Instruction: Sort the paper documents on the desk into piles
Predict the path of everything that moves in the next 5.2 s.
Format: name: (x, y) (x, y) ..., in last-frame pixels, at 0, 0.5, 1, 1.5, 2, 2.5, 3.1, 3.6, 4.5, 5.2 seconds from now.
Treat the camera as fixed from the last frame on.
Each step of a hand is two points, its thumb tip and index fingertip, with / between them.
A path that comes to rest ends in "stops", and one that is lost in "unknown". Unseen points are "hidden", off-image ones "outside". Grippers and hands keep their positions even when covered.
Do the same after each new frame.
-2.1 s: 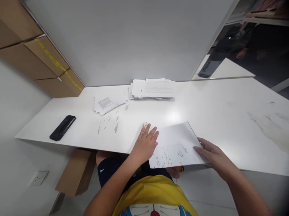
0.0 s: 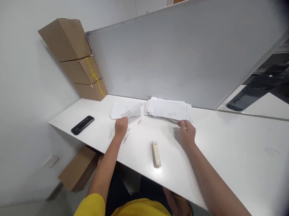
white papers with gray table and stamp: (130, 110) (150, 124) (152, 125) (152, 123) (156, 119) (155, 119) (152, 121) (163, 158) (194, 193) (195, 182)
left hand: (128, 121)/(129, 121) (129, 121)/(130, 117) (134, 125)/(137, 125) (144, 132)/(144, 123) (139, 128)/(134, 116) (137, 127)/(137, 119) (133, 120)/(133, 115) (138, 128)/(140, 123) (151, 164)/(163, 160) (154, 169)/(165, 160)
right hand: (179, 121)/(175, 123) (163, 128)/(163, 119) (165, 127)/(162, 121) (166, 124)/(164, 121) (165, 125)/(166, 118) (167, 125)/(165, 120) (167, 125)/(164, 121) (191, 177)/(185, 167) (226, 201)/(216, 185) (229, 199)/(224, 185)

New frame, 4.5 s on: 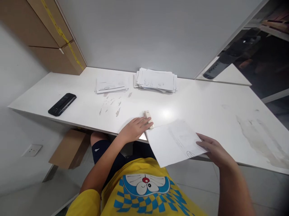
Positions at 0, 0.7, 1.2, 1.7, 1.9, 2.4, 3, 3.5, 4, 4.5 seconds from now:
white papers with gray table and stamp: (175, 142) (176, 135) (183, 104) (160, 80) (158, 81) (159, 78) stops
white papers with black line: (112, 83) (112, 83) (112, 83) (112, 83) (112, 83) (112, 83) (112, 84) (112, 85) (110, 82) (128, 93)
left hand: (143, 130)/(153, 124) (145, 133)/(155, 124) (147, 139)/(153, 129) (146, 138)/(152, 130) (147, 139)/(151, 130) (114, 93)/(115, 89) (112, 92)/(114, 93) (118, 94)/(116, 87) (113, 89)/(113, 89) (129, 100)/(133, 103)
right hand: (195, 141)/(189, 134) (197, 140)/(193, 133) (190, 116)/(191, 110) (168, 86)/(169, 80) (160, 90)/(160, 85) (161, 88)/(161, 84) (160, 88)/(159, 87) (160, 88)/(158, 88) (158, 88)/(155, 90) (146, 88)/(140, 93)

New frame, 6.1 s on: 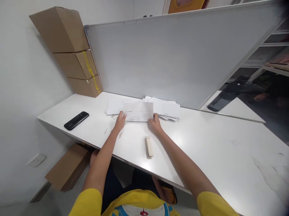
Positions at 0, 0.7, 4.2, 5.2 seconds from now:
white papers with black line: (138, 112) (141, 116) (163, 108) (163, 108)
white papers with blank backs: (115, 107) (115, 107) (121, 106) (127, 111)
left hand: (125, 114)/(125, 112) (128, 116)/(127, 116) (112, 116)/(117, 112) (112, 117)/(115, 116)
right hand: (149, 119)/(150, 115) (154, 122)/(155, 116) (172, 122)/(169, 120) (170, 122)/(167, 122)

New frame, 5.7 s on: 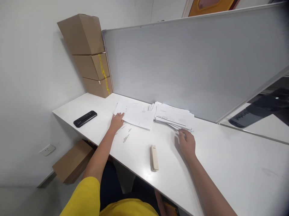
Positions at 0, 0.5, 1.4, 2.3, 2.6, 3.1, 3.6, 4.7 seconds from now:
white papers with blank backs: (135, 115) (135, 118) (151, 155) (149, 157) (160, 133) (171, 134) (171, 131) (167, 161)
left hand: (121, 119)/(124, 114) (119, 115)/(122, 115) (131, 159)/(134, 158) (138, 159)/(140, 158) (155, 138)/(148, 139) (159, 127)/(152, 128) (151, 131)/(147, 125) unknown
right hand: (181, 133)/(177, 132) (181, 132)/(177, 132) (177, 155)/(152, 152) unknown

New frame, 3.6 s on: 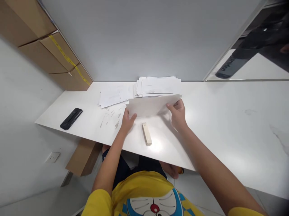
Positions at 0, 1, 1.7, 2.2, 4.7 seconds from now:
white papers with blank backs: (153, 106) (151, 136) (170, 163) (172, 165) (154, 86)
right hand: (167, 102)/(169, 96) (175, 137)/(174, 133) (200, 162)/(200, 159) (201, 163)/(203, 162) unknown

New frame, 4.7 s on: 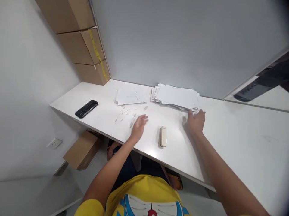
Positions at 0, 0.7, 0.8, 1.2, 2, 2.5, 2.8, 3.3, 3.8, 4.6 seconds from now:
white papers with printed column: (133, 95) (135, 95) (136, 93) (159, 118) (167, 110) (163, 113) (161, 119) (158, 113) (181, 99) (185, 171)
left hand: (147, 118)/(146, 110) (127, 104)/(128, 101) (127, 103)/(130, 101) (144, 123)/(152, 121) (144, 120)/(136, 104) (146, 119)/(135, 102) (146, 120)/(142, 108) (141, 115)/(142, 113) (142, 117)/(144, 116) (146, 121)/(148, 119)

